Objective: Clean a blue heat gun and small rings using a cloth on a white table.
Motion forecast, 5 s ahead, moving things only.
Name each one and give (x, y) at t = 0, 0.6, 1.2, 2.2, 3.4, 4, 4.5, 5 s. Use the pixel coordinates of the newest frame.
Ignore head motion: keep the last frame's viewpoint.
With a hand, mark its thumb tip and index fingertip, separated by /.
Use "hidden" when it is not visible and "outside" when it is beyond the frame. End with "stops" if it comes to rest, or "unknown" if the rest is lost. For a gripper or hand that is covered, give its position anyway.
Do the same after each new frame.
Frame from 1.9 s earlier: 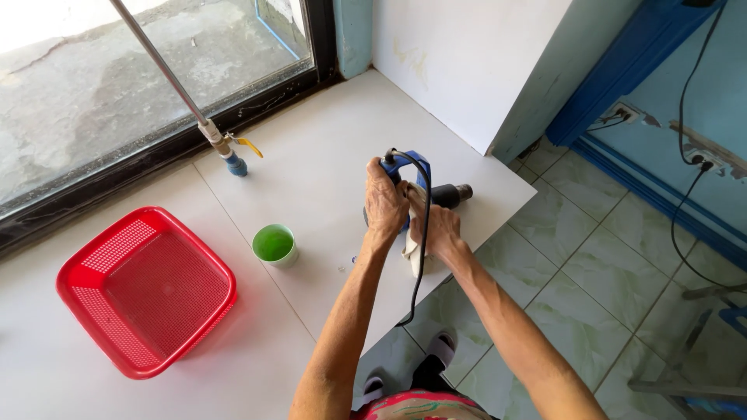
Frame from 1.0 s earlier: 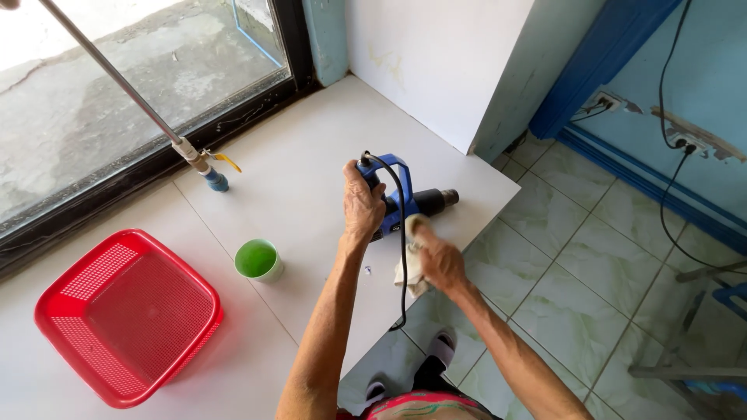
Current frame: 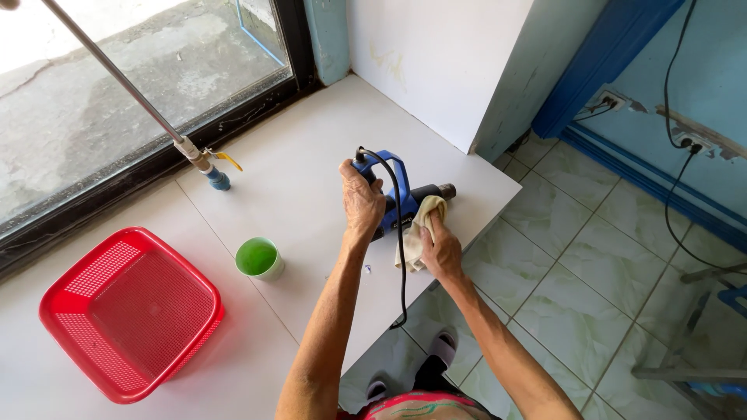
blue heat gun: (398, 201) (395, 201) (378, 203) (396, 214) (384, 217) (388, 221) (389, 222) (395, 219)
cream cleaning cloth: (418, 233) (412, 235) (425, 242) (435, 215) (405, 220) (412, 216) (411, 239) (424, 258)
left hand: (376, 179)/(353, 161) (371, 179)/(348, 159) (344, 172)/(324, 174) (340, 223)/(315, 218) (405, 260)/(382, 231) (406, 260)/(383, 231) (408, 261)/(384, 231) (395, 264)/(383, 233)
right hand: (422, 228)/(431, 206) (420, 232)/(411, 212) (437, 232)/(437, 211) (440, 196)/(444, 180) (400, 213)/(398, 206) (410, 202)/(406, 198) (412, 225)/(409, 218) (430, 248)/(425, 242)

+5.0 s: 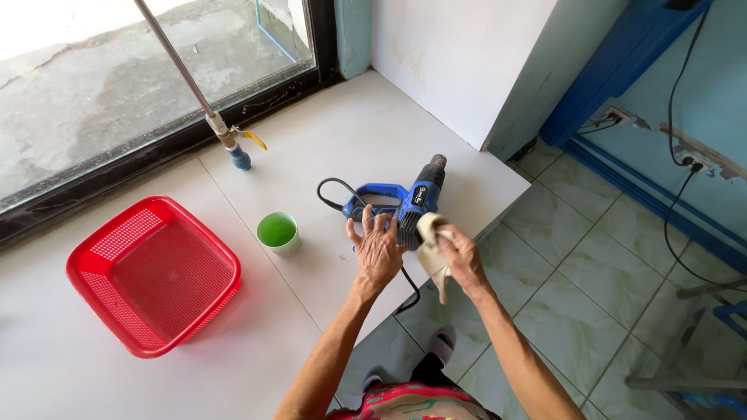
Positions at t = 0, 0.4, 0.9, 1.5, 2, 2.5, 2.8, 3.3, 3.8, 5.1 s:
blue heat gun: (406, 208) (406, 207) (411, 209) (405, 206) (409, 206) (409, 207) (407, 199) (403, 206) (407, 202) (414, 232)
cream cleaning cloth: (432, 246) (427, 245) (434, 255) (434, 253) (428, 241) (420, 256) (422, 249) (447, 273) (433, 198) (438, 185)
left hand: (405, 250)/(394, 220) (402, 237)/(395, 229) (412, 246)/(407, 232) (340, 297)/(346, 291) (390, 237)/(390, 215) (389, 234)/(389, 222) (389, 228)/(384, 215) (385, 238)/(383, 218) (383, 236)/(387, 215) (387, 255)/(401, 235)
right hand: (438, 237)/(434, 231) (429, 236)/(427, 231) (436, 248)/(443, 237) (441, 238)/(444, 226) (432, 248)/(434, 240) (422, 255)/(427, 245) (418, 250)/(425, 239) (447, 244)/(446, 240) (431, 193)/(434, 191) (442, 175)/(447, 173)

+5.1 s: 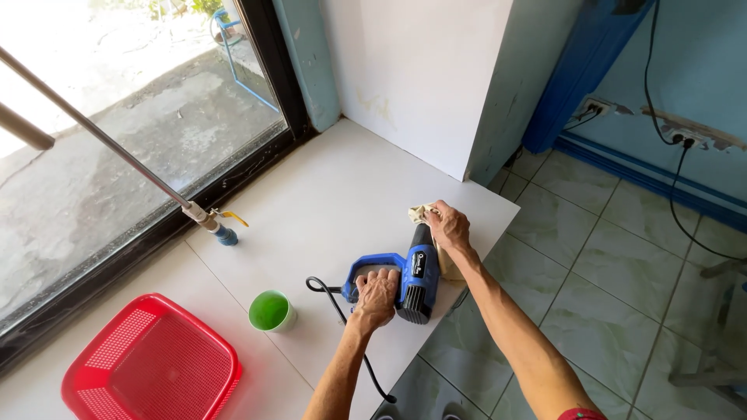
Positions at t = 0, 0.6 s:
cream cleaning cloth: (425, 222) (442, 232)
right hand: (427, 211)/(432, 208) (444, 236)/(451, 228)

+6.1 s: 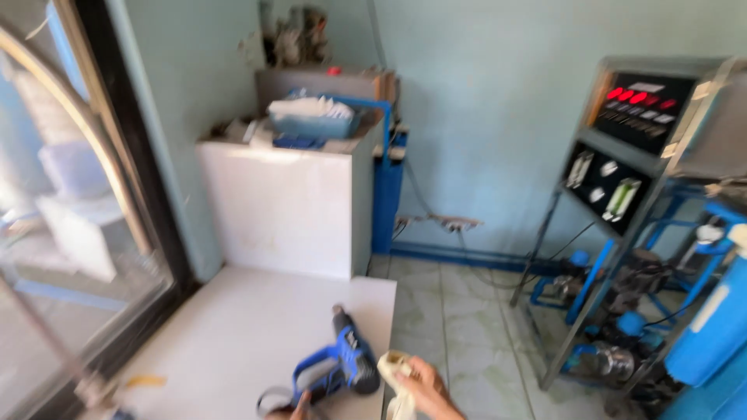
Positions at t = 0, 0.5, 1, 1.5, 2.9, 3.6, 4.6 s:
blue heat gun: (343, 358) (349, 343) (357, 336) (363, 351) (359, 346) (356, 362) (351, 365)
cream cleaning cloth: (397, 379) (402, 385) (415, 372) (393, 335) (396, 352) (386, 339) (368, 338)
left hand: (310, 389)/(294, 390) (318, 365)/(284, 367) (347, 331)/(321, 316) (364, 352)/(353, 341) (352, 347)/(346, 335) (347, 347)/(340, 337) (361, 314)/(344, 330)
right hand: (398, 373)/(396, 363) (401, 364)/(404, 363) (416, 354)/(417, 354) (389, 327)/(392, 314) (395, 338)/(393, 331) (395, 346)/(386, 333) (365, 346)/(368, 334)

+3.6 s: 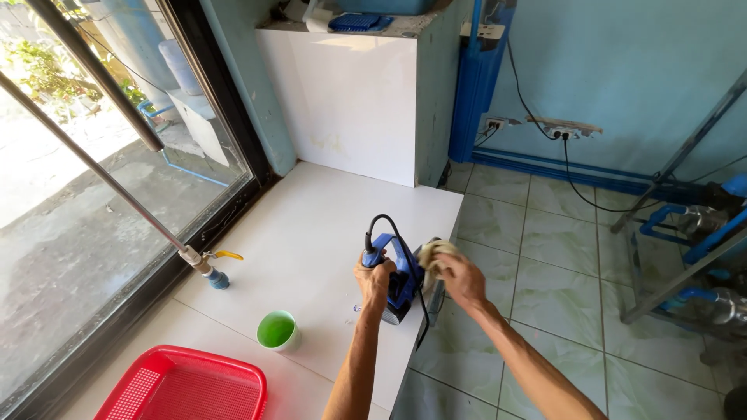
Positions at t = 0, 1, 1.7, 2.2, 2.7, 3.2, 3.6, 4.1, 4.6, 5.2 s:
blue heat gun: (399, 278) (389, 282) (378, 269) (378, 269) (385, 271) (384, 252) (379, 262) (384, 267) (384, 272) (390, 269)
cream cleaning cloth: (433, 260) (411, 258) (397, 227) (400, 230) (403, 247) (395, 274) (393, 268) (397, 305) (467, 337) (472, 356)
left hand: (391, 263)/(385, 252) (403, 235)/(387, 247) (387, 219)/(374, 231) (393, 221)/(376, 223) (399, 234)/(380, 238) (391, 254)/(368, 235) (387, 257)/(369, 236) (378, 267)/(369, 250) (351, 243)/(361, 249) (327, 248)/(349, 256)
right hand: (441, 267)/(433, 254) (408, 266)/(412, 254) (393, 251)/(391, 237) (395, 250)/(388, 238) (397, 258)/(398, 253) (407, 262)/(407, 263) (401, 247)/(403, 253) (417, 284)/(404, 277) (493, 327)/(493, 335) (494, 348)/(491, 350)

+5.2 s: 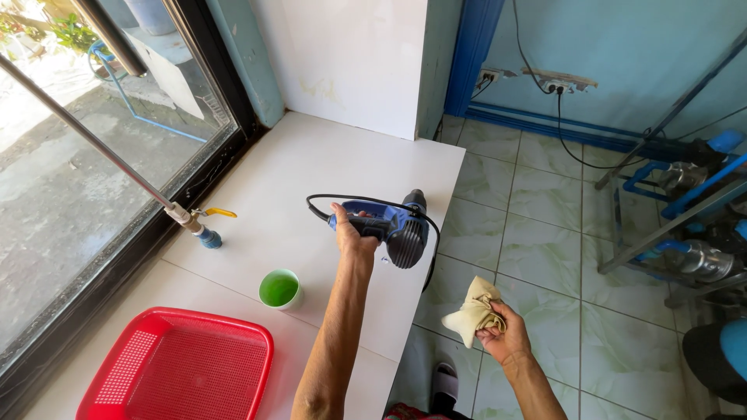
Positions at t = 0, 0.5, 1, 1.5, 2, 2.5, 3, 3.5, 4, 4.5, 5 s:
blue heat gun: (394, 228) (398, 242) (394, 249) (397, 260) (408, 265) (410, 274) (414, 272) (413, 269) (414, 276) (411, 266) (410, 268)
cream cleaning cloth: (474, 312) (461, 317) (456, 314) (465, 289) (468, 243) (483, 210) (461, 221) (457, 250) (476, 210) (480, 230) (470, 237)
left hand: (329, 205)/(351, 215) (323, 231)/(349, 237) (314, 262)/(349, 261) (302, 253)/(341, 252) (314, 250)/(349, 253) (329, 249)/(355, 257) (355, 250)/(373, 255) (326, 255)/(352, 265) (331, 263)/(354, 273) (406, 266)/(397, 262) (430, 282)/(411, 268)
right hand: (495, 303)/(492, 306) (479, 306)/(473, 307) (475, 304)/(468, 297) (486, 281)/(478, 270) (456, 253)/(462, 234) (473, 224)/(478, 213) (453, 222)/(454, 210) (456, 252)/(462, 244) (478, 203)/(482, 199) (482, 236)/(479, 224) (473, 237)/(472, 230)

